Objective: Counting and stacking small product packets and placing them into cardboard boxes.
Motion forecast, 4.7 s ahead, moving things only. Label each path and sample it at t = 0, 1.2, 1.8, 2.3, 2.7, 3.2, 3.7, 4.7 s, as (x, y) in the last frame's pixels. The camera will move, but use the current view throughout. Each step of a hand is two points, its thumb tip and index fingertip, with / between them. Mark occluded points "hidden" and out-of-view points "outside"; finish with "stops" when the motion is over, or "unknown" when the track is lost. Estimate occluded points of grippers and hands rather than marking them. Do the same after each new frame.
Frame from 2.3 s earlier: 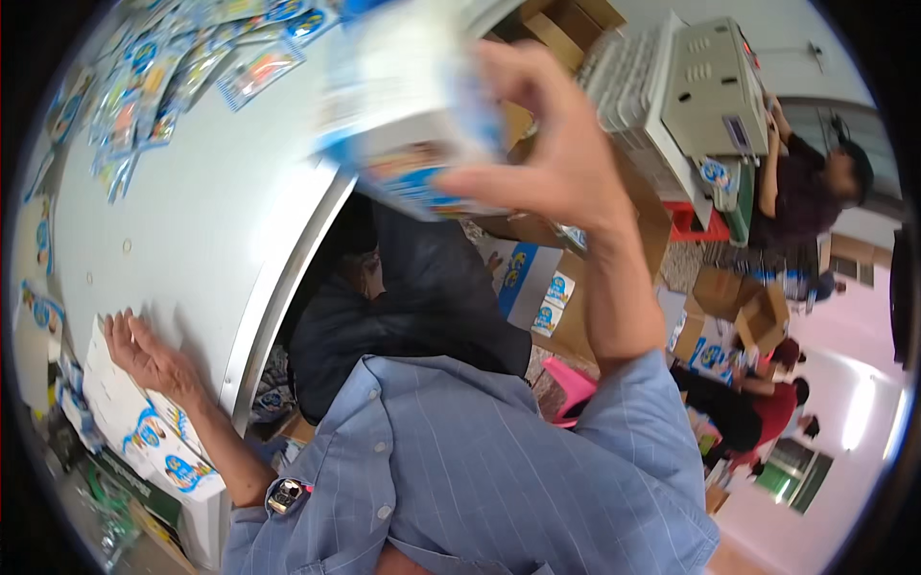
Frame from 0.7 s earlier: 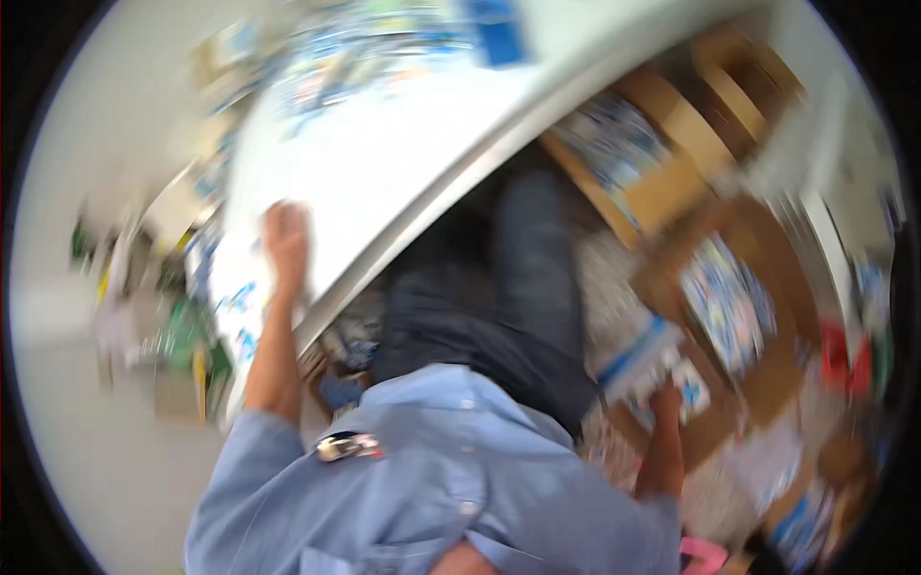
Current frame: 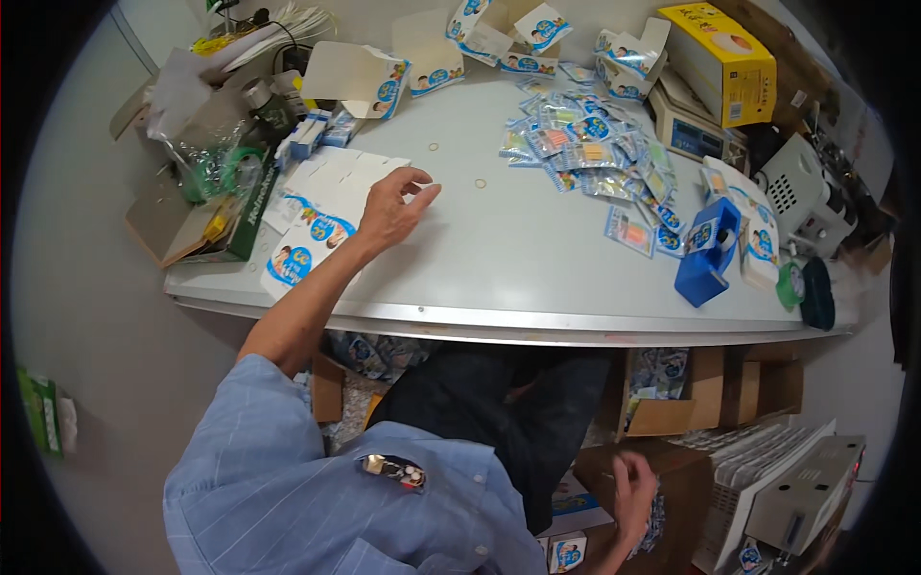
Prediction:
open white and blue display box: (360, 83) (412, 69) (421, 116) stops
stack of blue candy packets: hidden hidden hidden (573, 147) (526, 172) (534, 191) (550, 204) (561, 205)
left hand: (436, 191)/(430, 181) (411, 112)/(408, 102) (580, 180)/(589, 143) (572, 171)/(587, 155) (529, 157)/(531, 160) (545, 182)/(544, 177) (550, 182)/(545, 171) (540, 174)/(546, 176)
right hand: (618, 461)/(621, 459) (599, 282)/(601, 282) (644, 197)/(660, 147) (648, 182)/(627, 154) (655, 164)/(651, 158) (598, 209)/(598, 197) (558, 213)/(565, 201) (580, 216)/(589, 203)

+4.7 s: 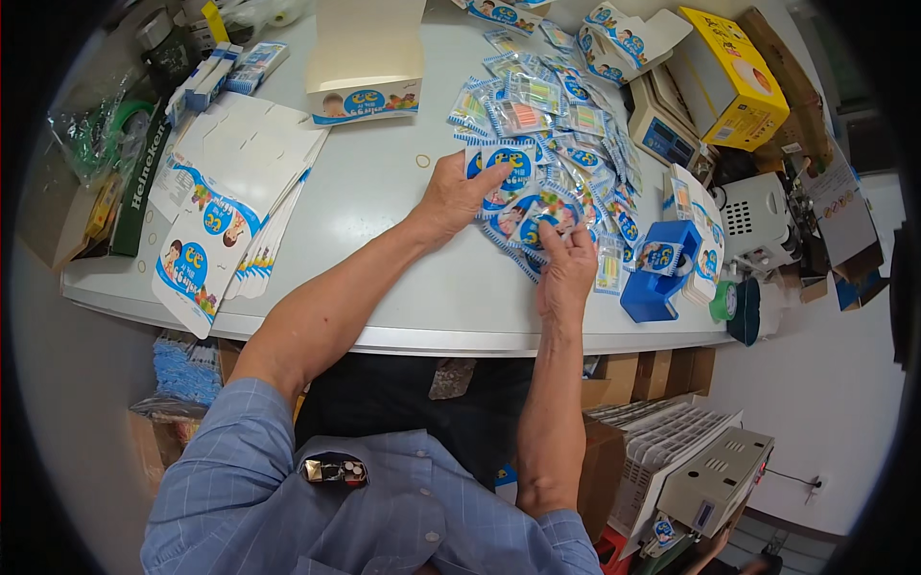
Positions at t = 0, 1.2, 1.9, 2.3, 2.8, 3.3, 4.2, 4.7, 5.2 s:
stack of blue candy packets: (524, 204) (531, 232) (525, 224) (512, 202) (516, 204) (531, 222) (536, 247) stops
left hand: (508, 165)/(511, 165) (523, 256)/(517, 224) (532, 239)/(537, 221) (516, 179)/(514, 169) (521, 182)/(529, 178) (548, 234)/(550, 224) (523, 277)/(535, 211) (526, 287)/(540, 221) (522, 280)/(540, 215)
right hand: (544, 222)/(555, 204) (544, 226)/(579, 240) (526, 241)/(534, 226) (526, 250)/(528, 240) (532, 233)/(535, 221) (618, 249)/(626, 249) (580, 259)/(557, 228) (580, 263)/(565, 221) (560, 271)/(572, 222)

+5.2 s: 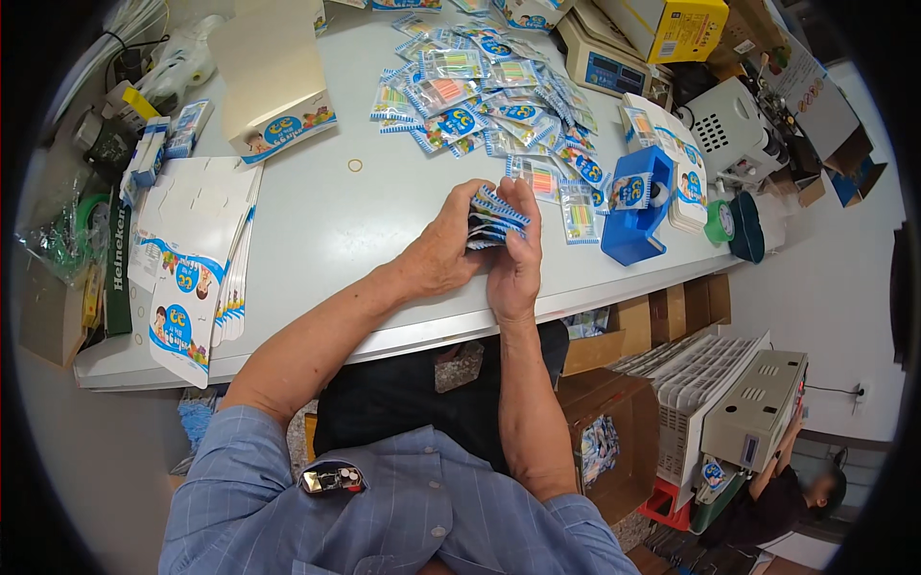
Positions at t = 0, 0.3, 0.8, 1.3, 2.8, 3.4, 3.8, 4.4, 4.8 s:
left hand: (487, 253)/(485, 183) (486, 254)/(488, 184) (484, 253)/(483, 183) (487, 257)/(485, 185) (488, 262)/(493, 201) (496, 242)/(488, 196) stops
right hand: (515, 234)/(521, 180) (512, 241)/(517, 181) (510, 240)/(513, 183) (505, 250)/(510, 183) (571, 216)/(567, 200) (531, 199)/(526, 166) (575, 175)/(580, 152) (585, 170)/(588, 149) (567, 172)/(575, 144)

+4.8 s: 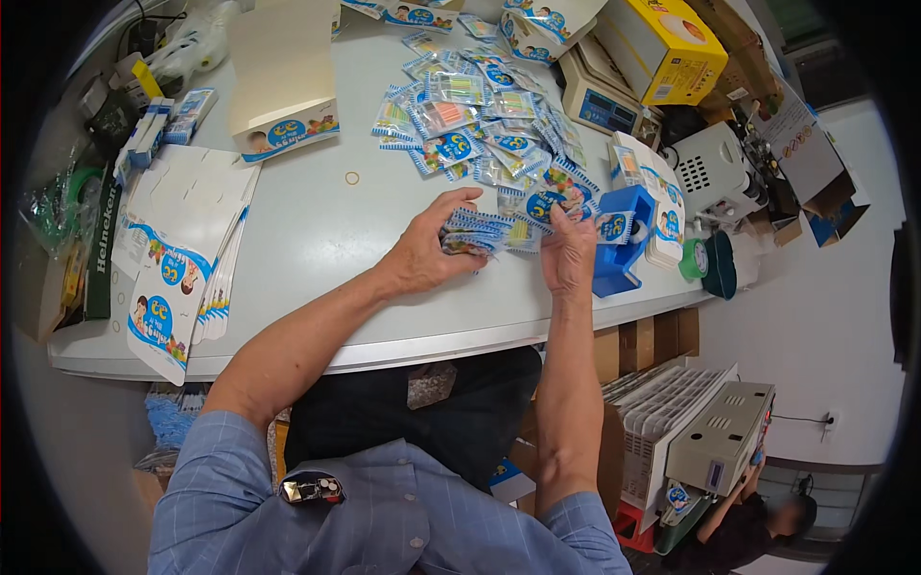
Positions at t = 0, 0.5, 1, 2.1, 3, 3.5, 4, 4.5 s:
stack of blue candy packets: (473, 233) (477, 229) (491, 231) (486, 233) (484, 236) (484, 234) (485, 237) (425, 193)
left hand: (481, 267)/(479, 217) (484, 259)/(481, 223) (486, 265)/(471, 184) (491, 273)/(469, 213) (487, 275)/(475, 204) (488, 276)/(475, 203) (486, 279)/(472, 176) (454, 206)/(433, 149)
right hand: (554, 206)/(564, 179) (563, 206)/(573, 178) (541, 218)/(510, 203) (509, 155)/(509, 133) (528, 211)/(512, 182) (538, 180)/(534, 173) (512, 213)/(492, 181) (484, 208)/(475, 191)

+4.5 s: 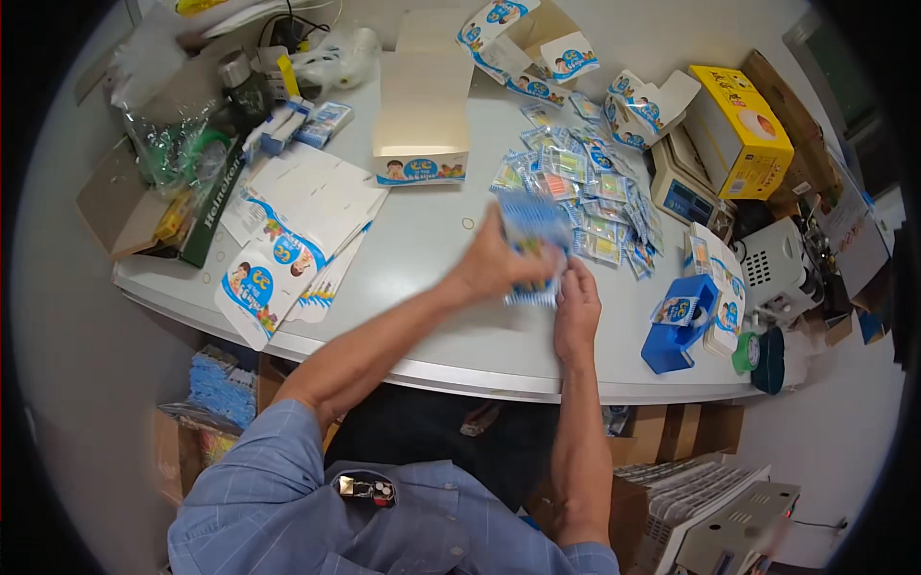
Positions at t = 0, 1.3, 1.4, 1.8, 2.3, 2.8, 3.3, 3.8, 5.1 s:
stack of blue candy packets: (534, 247) (431, 139) (420, 142) (407, 147) stops
stack of blue candy packets: hidden hidden hidden hidden (524, 266) (512, 253) (502, 245) (470, 187) (521, 272)
left hand: (553, 263)/(542, 212) (440, 151)/(419, 128) (426, 150)/(405, 129) (527, 162)/(516, 134) (524, 256)/(510, 218) (516, 253)/(480, 230) (501, 233)/(483, 230) (483, 182)/(467, 183) (514, 273)/(520, 265)
right hand: (572, 272)/(566, 256) (529, 280)/(530, 269) (529, 280)/(533, 267) (523, 195)/(545, 168) (527, 299)/(539, 258) (539, 261)/(535, 220) (532, 272)/(527, 237) (601, 241)/(598, 232) (583, 313)/(599, 283)

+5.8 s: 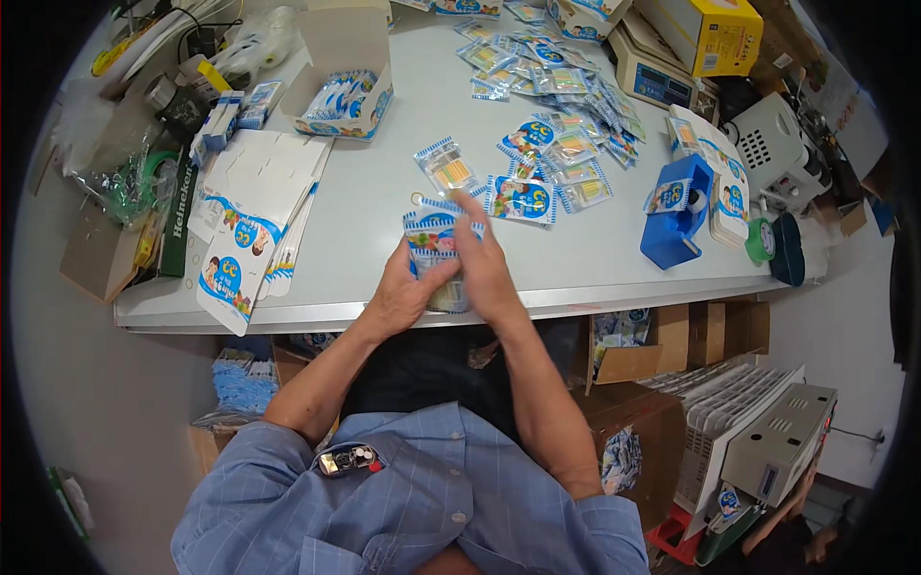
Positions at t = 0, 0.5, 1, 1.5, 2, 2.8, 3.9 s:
stack of blue candy packets: (436, 252) (438, 216) (444, 231) (439, 231) (441, 241) (449, 251) (451, 260)
left hand: (455, 267)/(444, 234) (444, 228)/(416, 193) (448, 265)/(434, 210) (457, 264)/(417, 211) (453, 264)/(425, 222) (455, 269)/(442, 238) (453, 275)/(445, 244)
right hand: (472, 214)/(444, 208) (442, 256)/(455, 192) (453, 258)/(473, 183) (423, 272)/(464, 200) (502, 232)/(498, 182) (432, 185)/(467, 155) (540, 136)/(520, 113)

